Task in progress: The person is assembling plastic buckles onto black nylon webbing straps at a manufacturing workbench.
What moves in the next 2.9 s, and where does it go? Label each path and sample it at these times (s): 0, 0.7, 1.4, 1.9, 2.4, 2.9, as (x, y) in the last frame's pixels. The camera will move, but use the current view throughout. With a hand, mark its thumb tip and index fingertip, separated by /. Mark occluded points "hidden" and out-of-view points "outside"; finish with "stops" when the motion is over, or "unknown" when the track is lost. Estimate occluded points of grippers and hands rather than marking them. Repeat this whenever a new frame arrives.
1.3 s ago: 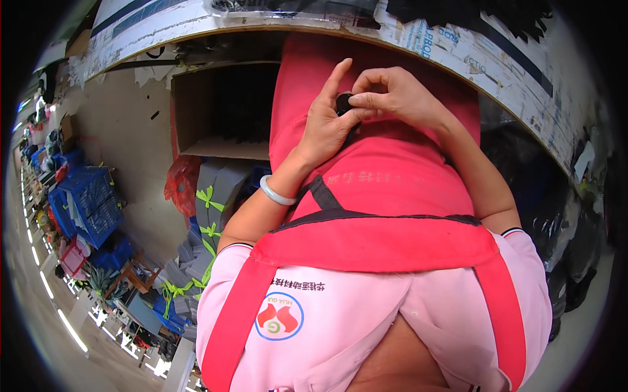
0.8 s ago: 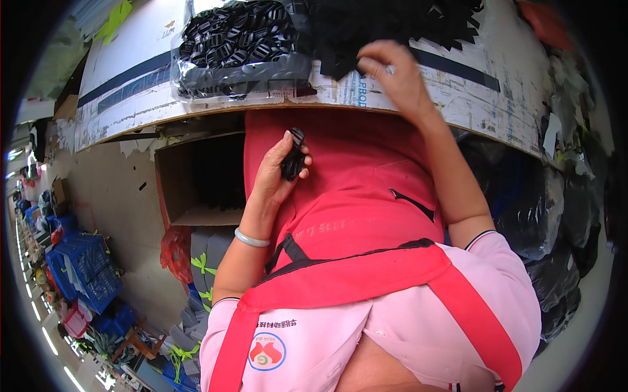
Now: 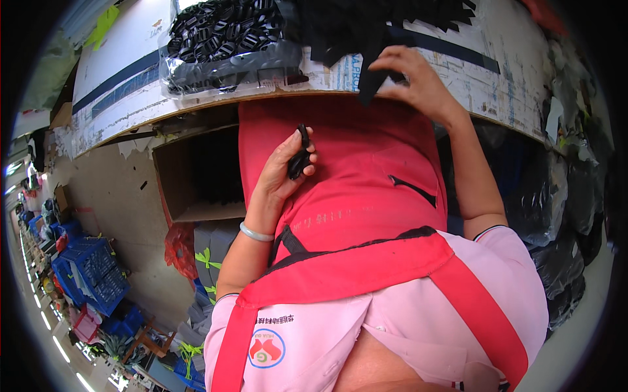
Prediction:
handful of black plastic buckles: (298, 158) (305, 147) (300, 140) (303, 148) (296, 144) (298, 163)
black nylon webbing strap: (372, 74) (359, 134) (344, 133) (333, 134) (327, 131) (319, 146)
single black plastic buckle: hidden (312, 108) (312, 112) (311, 113) (316, 115) (315, 126)
left hand: (294, 135)/(309, 132) (315, 120)/(319, 122) (316, 126)/(312, 117) (306, 118)/(314, 114) (313, 123)/(311, 112) (315, 142)/(317, 133)
right hand: (385, 90)/(378, 68) (336, 111)/(339, 117) (327, 104)/(323, 111) (321, 117)/(319, 108) (325, 118)/(328, 123) (325, 127)/(325, 126)

